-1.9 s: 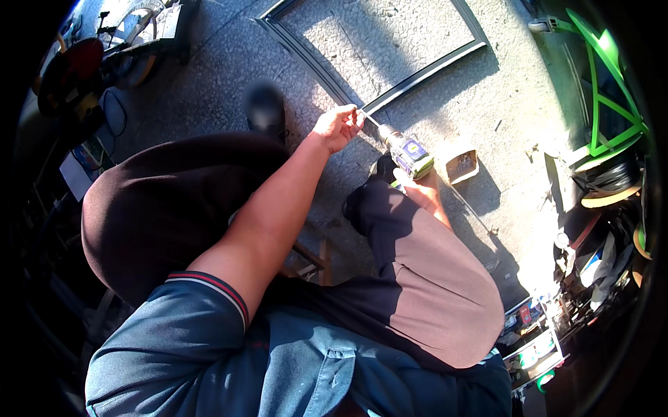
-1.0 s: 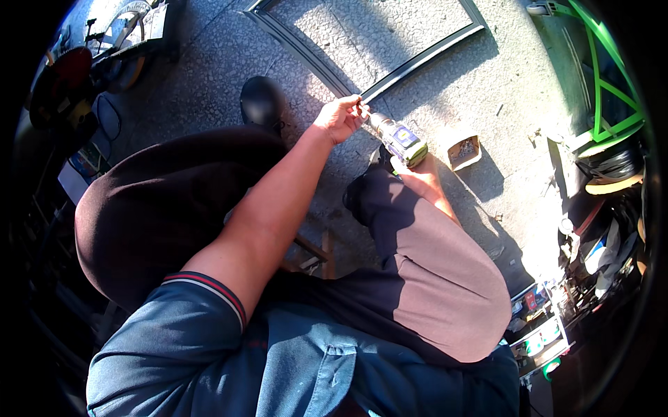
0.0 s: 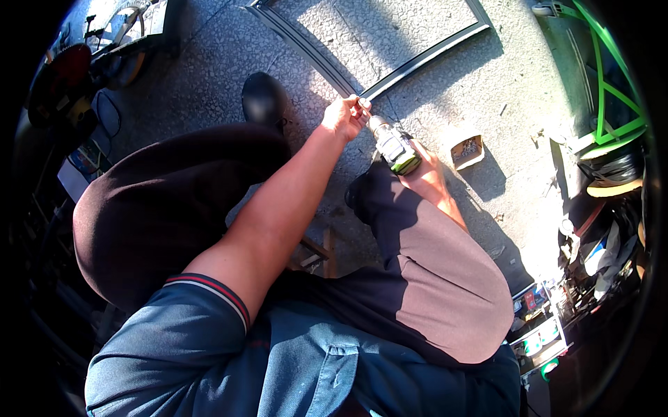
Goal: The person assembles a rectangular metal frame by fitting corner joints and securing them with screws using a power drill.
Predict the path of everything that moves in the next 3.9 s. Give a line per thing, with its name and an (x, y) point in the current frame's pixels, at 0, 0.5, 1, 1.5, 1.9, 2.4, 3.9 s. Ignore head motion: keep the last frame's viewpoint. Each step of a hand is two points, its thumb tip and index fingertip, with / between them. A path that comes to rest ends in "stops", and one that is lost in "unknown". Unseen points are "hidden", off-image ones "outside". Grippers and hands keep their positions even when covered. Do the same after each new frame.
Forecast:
green and purple cordless drill: (396, 148) (395, 142) (393, 132) (392, 110) (370, 89) (359, 90) (407, 153)
dark rectangular metal frame: (367, 26) (367, 26) (367, 26) (367, 26) (362, 21) (353, 20) outside
left hand: (354, 97)/(357, 99) (354, 106)/(360, 106) (355, 103)/(360, 102) (362, 102)/(368, 104) (362, 107)/(352, 106) (356, 108)/(348, 112) (318, 71)/(296, 78)
right hand: (396, 164)/(406, 149) (394, 160)/(402, 148) (395, 148)/(402, 139) (401, 127)/(404, 117) (395, 105)/(397, 100) (392, 108)/(392, 101) (438, 135)/(451, 124)

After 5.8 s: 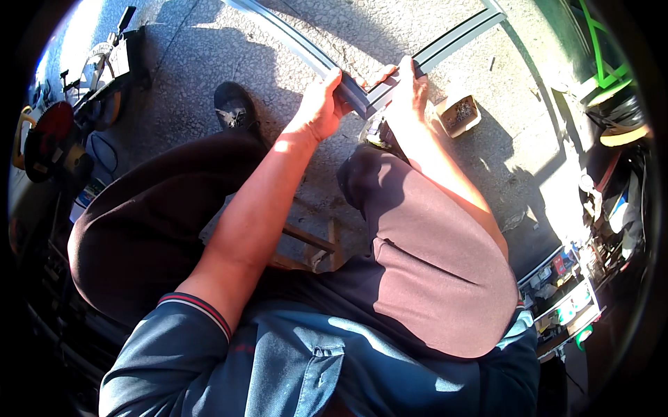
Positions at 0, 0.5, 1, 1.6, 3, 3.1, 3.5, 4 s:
green and purple cordless drill: (380, 133) (380, 133) (380, 133) (380, 133) (389, 128) (390, 129) (398, 129) (398, 133)
dark rectangular metal frame: (365, 31) (323, 15) outside stops
left hand: (336, 71)/(350, 77) (299, 74)/(303, 76) (301, 91)/(299, 95) (307, 98)/(308, 102) (353, 91)/(364, 89) (352, 96)/(360, 91) (346, 101)/(344, 94) (339, 85)/(340, 95)
right hand: (407, 58)/(398, 69) (426, 80)/(422, 82) (438, 95)/(437, 100) (450, 110)/(451, 115) (403, 123)/(406, 125) (395, 132)/(399, 134) (388, 150)/(398, 134) (390, 158)/(398, 141)

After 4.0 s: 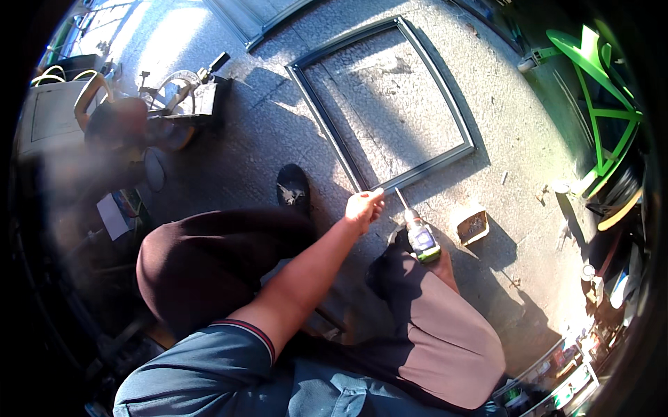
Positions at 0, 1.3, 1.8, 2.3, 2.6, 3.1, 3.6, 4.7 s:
green and purple cordless drill: (422, 238) (426, 238) (409, 227) (406, 218) (402, 213) (394, 199) (397, 196) (416, 198)
dark rectangular metal frame: (381, 104) (381, 104) (381, 104) (381, 104) (381, 104) (383, 132) (384, 129) (388, 129)
left hand: (382, 191)/(381, 199) (378, 196)/(383, 201) (371, 198)/(375, 199) (372, 199)/(375, 198) (373, 200)/(377, 198) (367, 201)/(362, 203) stops
right hand: (412, 257)/(421, 244) (412, 255)/(420, 237) (406, 243)/(411, 234) (405, 236)/(412, 228) (403, 233)/(411, 224) (402, 215)/(408, 214) (404, 212)/(408, 209) (416, 217)/(425, 214)

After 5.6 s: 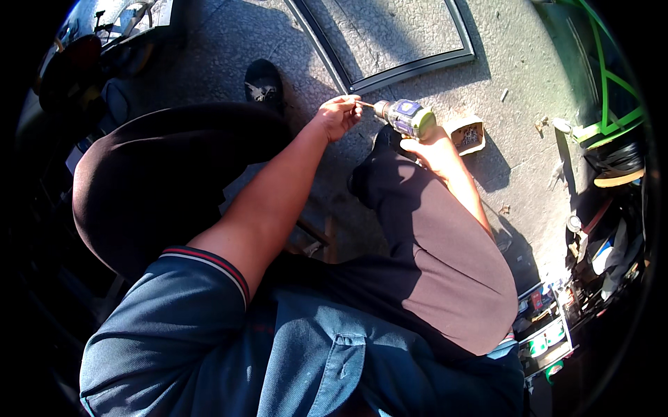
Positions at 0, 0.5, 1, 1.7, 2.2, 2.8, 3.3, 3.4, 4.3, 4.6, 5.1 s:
green and purple cordless drill: (409, 118) (415, 114) (413, 111) (414, 107) (404, 110) (385, 109) (379, 100) (378, 98) (353, 79) (346, 82) (368, 101)
dark rectangular metal frame: (381, 29) (381, 29) (381, 29) (381, 29) (381, 29) (381, 29) (381, 29) (381, 29) (368, 9) stops
left hand: (354, 103)/(357, 99) (354, 100)/(359, 97) (349, 99)/(355, 98) (349, 95)/(355, 95) (348, 92)/(355, 93) (350, 93)/(354, 89) (350, 94)/(355, 89) (350, 94)/(356, 89) (346, 98)/(342, 91) (344, 93)/(336, 89) (349, 98)/(339, 100)
right hand: (405, 145)/(407, 137) (406, 140)/(408, 139) (405, 136)/(406, 135) (405, 134)/(407, 132) (399, 135)/(404, 137) (389, 127)/(395, 120) (384, 119)/(390, 112) (385, 117)/(391, 111) (379, 99)/(385, 97) (373, 96)/(375, 93) (395, 112)/(392, 106)

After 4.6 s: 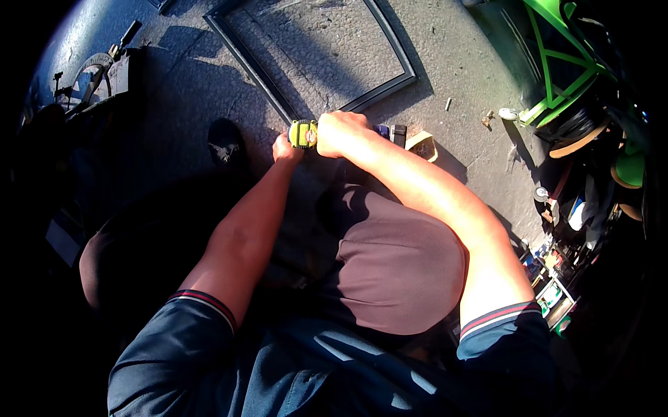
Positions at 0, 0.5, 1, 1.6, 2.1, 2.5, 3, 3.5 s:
green and purple cordless drill: (306, 133) (329, 148) (362, 177) (349, 173) (359, 176) stops
dark rectangular metal frame: (310, 50) (310, 54) (313, 62) (301, 45) (291, 45) (333, 63) (342, 79) (338, 85)
left hand: (302, 136)/(294, 133) (307, 140)/(298, 143) (306, 132)/(299, 142) (297, 121)/(274, 121) (234, 115)/(218, 111) (231, 64)/(212, 57) (318, 122)/(326, 124) (318, 123)/(324, 124)
right hand: (332, 142)/(333, 137) (353, 152)/(350, 146) (355, 196)/(368, 179) (366, 182)/(370, 174) (398, 84)/(398, 83) (387, 98)/(381, 103) (371, 102)/(363, 107) (363, 105)/(356, 112)

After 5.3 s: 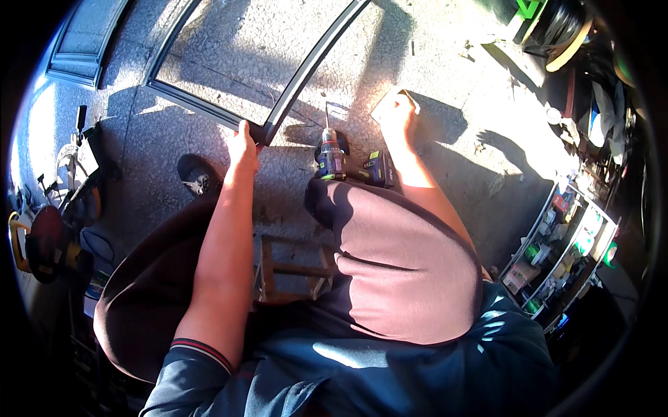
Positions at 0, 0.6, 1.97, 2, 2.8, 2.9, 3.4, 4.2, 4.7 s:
green and purple cordless drill: (334, 161) (334, 161) (334, 161) (334, 161) (334, 161) (334, 161) (334, 161) (329, 160) (355, 150)
dark rectangular metal frame: (259, 47) (250, 62) stops
left hand: (247, 120)/(252, 123) (246, 138)/(248, 141) (267, 144)/(267, 145) (267, 143)/(268, 145) (269, 151)/(271, 151) (269, 152)/(272, 153) (279, 125)/(296, 127) (286, 142)/(287, 133) (277, 131)/(282, 135)
right hand: (388, 102)/(389, 102) (401, 110)/(405, 112) (386, 115)/(385, 117) (388, 111)/(387, 113) (390, 101)/(397, 101) (393, 102)/(402, 102) (302, 138)/(302, 133) (346, 172)/(348, 167) (352, 172)/(353, 153)

